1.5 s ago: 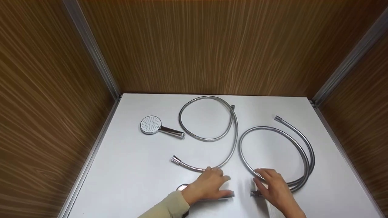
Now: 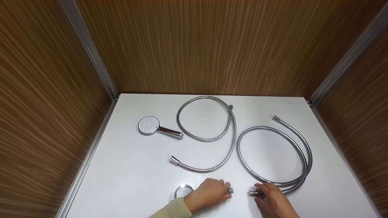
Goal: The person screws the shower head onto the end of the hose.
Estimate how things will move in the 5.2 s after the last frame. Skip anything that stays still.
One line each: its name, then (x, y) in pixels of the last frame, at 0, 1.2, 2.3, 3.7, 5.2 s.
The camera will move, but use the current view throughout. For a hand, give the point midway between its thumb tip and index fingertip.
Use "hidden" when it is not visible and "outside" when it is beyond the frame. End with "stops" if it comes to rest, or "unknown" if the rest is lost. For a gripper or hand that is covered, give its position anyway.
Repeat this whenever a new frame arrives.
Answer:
chrome shower head with grey face: (184, 193) (193, 179) (198, 178) stops
left hand: (231, 190) (237, 186) (243, 187) stops
right hand: (258, 192) (259, 186) (253, 186) (251, 188) (250, 188)

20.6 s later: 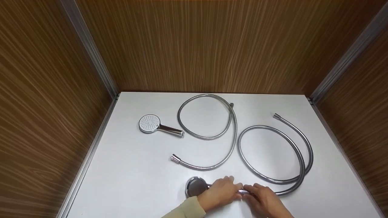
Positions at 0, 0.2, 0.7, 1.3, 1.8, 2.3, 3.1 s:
left hand: (243, 191) (243, 192) (242, 188) (224, 160) (200, 140) (182, 135) (177, 130)
right hand: (246, 190) (247, 190) (243, 183) (228, 166) (215, 160) (201, 157) (191, 153)

